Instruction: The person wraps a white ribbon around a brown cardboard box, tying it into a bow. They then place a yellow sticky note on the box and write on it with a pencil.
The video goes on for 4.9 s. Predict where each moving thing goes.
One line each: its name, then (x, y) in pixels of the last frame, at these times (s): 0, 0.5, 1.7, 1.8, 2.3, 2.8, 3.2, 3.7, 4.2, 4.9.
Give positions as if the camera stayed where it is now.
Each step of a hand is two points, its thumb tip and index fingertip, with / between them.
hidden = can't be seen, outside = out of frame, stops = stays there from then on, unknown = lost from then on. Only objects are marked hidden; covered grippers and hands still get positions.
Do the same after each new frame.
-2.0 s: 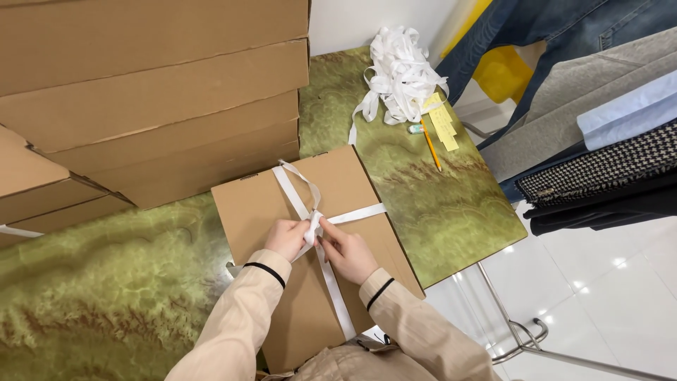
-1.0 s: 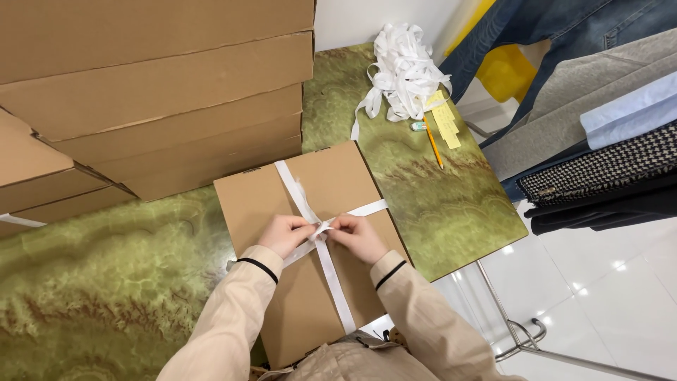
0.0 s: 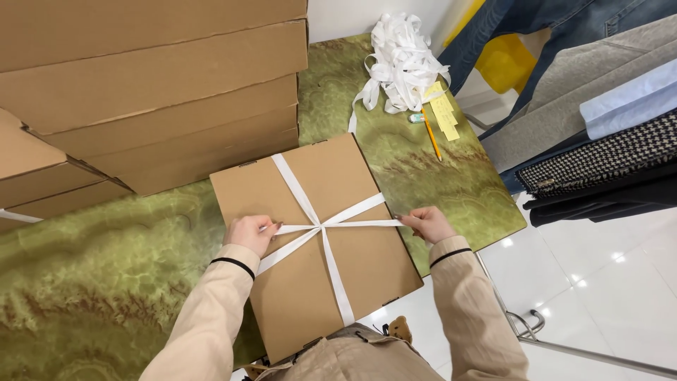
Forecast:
white ribbon: (320, 226) (320, 228) (323, 226) (323, 226) (324, 219) (321, 218) (321, 220) (323, 218) stops
left hand: (277, 230)/(275, 238) (293, 216)/(283, 230) (327, 208)/(319, 227) (329, 207)/(321, 228) (338, 208)/(333, 232) (316, 195)/(331, 211) (316, 195)/(329, 194) (324, 196)/(337, 199) (315, 213)/(317, 205) (324, 219)/(309, 218)
right hand: (400, 220)/(412, 230) (338, 212)/(334, 195) (351, 232)/(350, 217) (351, 239)/(353, 227) (344, 197)/(346, 198) (337, 198)/(338, 216) (329, 206)/(329, 212) (324, 207)/(321, 212) (324, 220)/(324, 200) (330, 200)/(328, 201)

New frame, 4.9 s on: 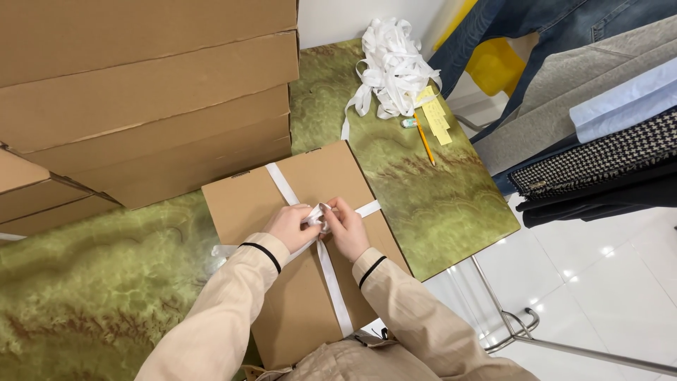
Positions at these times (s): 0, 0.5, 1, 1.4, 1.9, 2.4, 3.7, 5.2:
left hand: (319, 229)/(304, 229) (316, 241)/(304, 235) (313, 229)/(317, 222) (319, 236)/(319, 237) (314, 225)/(315, 231) (307, 215)/(312, 227) (301, 242)/(298, 219) (314, 251)/(313, 225)
right hand: (324, 210)/(322, 211) (326, 208)/(326, 214) (321, 219)/(323, 224) (317, 213)/(315, 216) (325, 227)/(333, 219) (323, 234)/(328, 240) (353, 252)/(357, 257) (346, 256)/(353, 260)

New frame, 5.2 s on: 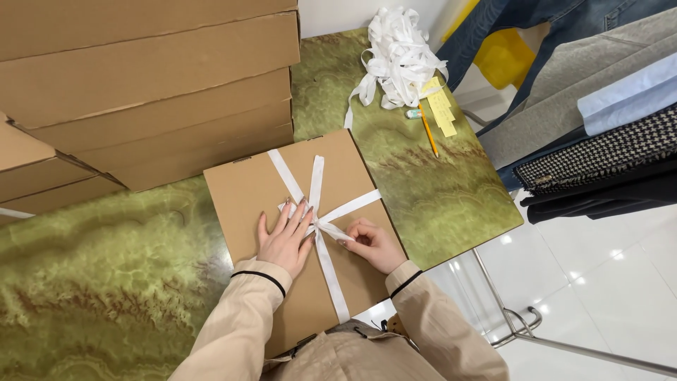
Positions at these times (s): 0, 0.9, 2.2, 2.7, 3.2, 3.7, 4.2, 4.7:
brown cardboard box: (308, 238) (308, 238) (317, 232) (328, 234) (300, 209) (286, 211) (272, 222) (274, 219)
white ribbon: (316, 223) (318, 224) (290, 207) stops
left hand: (312, 238)/(312, 212) (313, 237)/(309, 211) (250, 211)/(226, 211) (274, 164)/(259, 165) (250, 158)/(235, 149) (220, 235)/(196, 234) (271, 208)/(236, 187) (347, 177)/(327, 148)
right hand: (344, 244)/(350, 248) (350, 240)/(358, 245) (374, 226)/(383, 227) (372, 273)/(368, 270) (382, 232)/(376, 226) (362, 199)/(377, 185) (367, 215)/(368, 203) (402, 197)/(398, 193)

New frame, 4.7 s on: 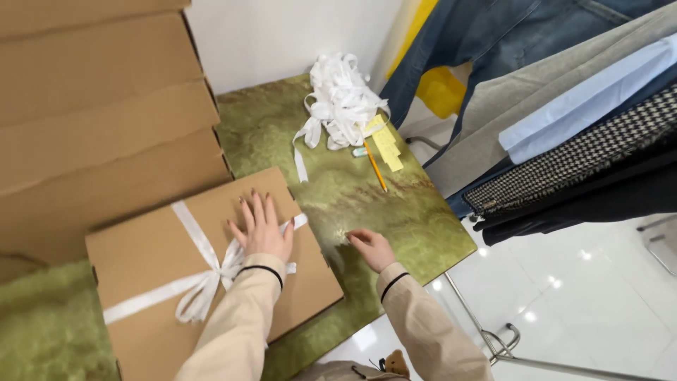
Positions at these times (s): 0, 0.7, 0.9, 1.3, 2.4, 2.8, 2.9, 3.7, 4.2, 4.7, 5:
yellow sticky note: (389, 155) (389, 155) (389, 155) (390, 157) (309, 193) (272, 196) stops
small light blue eraser: (360, 151) (360, 151) (360, 151) (360, 151) (360, 151) (360, 151) (360, 151) (360, 159) (346, 171) (338, 177) (317, 175)
left hand: (291, 224)/(268, 196) (293, 219)/(273, 193) (296, 218)/(275, 193) (297, 216)/(278, 191) (284, 227)/(269, 207) stops
right hand: (352, 239)/(348, 233) (391, 186)/(399, 182) (392, 176)/(407, 173) (390, 172)/(403, 171) (331, 183)/(327, 175) (288, 180)/(280, 172) (292, 171)/(284, 159) (367, 164)/(364, 154) (350, 179)/(351, 167) (343, 186)/(341, 176) (319, 182)/(320, 178)

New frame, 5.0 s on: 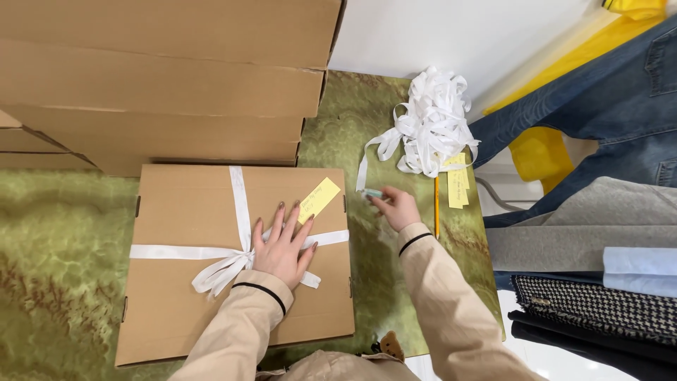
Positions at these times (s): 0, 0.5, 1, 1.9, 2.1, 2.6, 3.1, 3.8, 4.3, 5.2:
small light blue eraser: (372, 194) (319, 200) (313, 203) (306, 209) (316, 201) (312, 208) (305, 209) (315, 201) (304, 212) (307, 207)
right hand: (371, 202)/(374, 197) (320, 207)/(323, 201) (314, 209)/(320, 207) (308, 217)/(315, 215) (318, 207)/(324, 206) (311, 214)/(319, 213) (306, 217)/(314, 215) (315, 208)/(324, 206) (306, 220)/(313, 218) (309, 215)/(317, 212)

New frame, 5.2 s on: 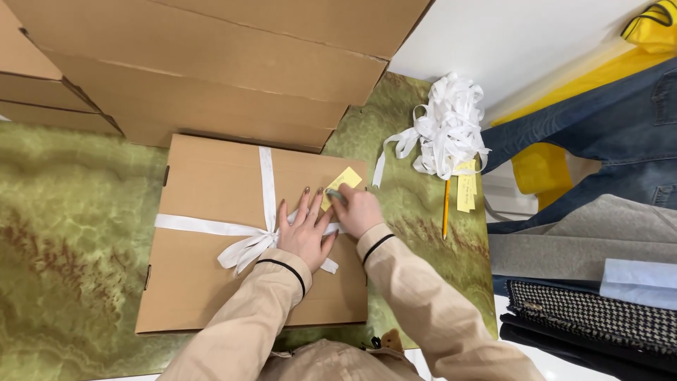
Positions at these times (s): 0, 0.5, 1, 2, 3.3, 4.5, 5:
small light blue eraser: (334, 194) (340, 193) (347, 191) (345, 190) (366, 167) (362, 167) (379, 164)
right hand: (332, 202)/(340, 200) (340, 199)/(347, 198) (346, 197)/(352, 196) (344, 196)/(351, 195) (360, 171)/(363, 174) (351, 188)/(358, 183) (381, 166)/(378, 169)

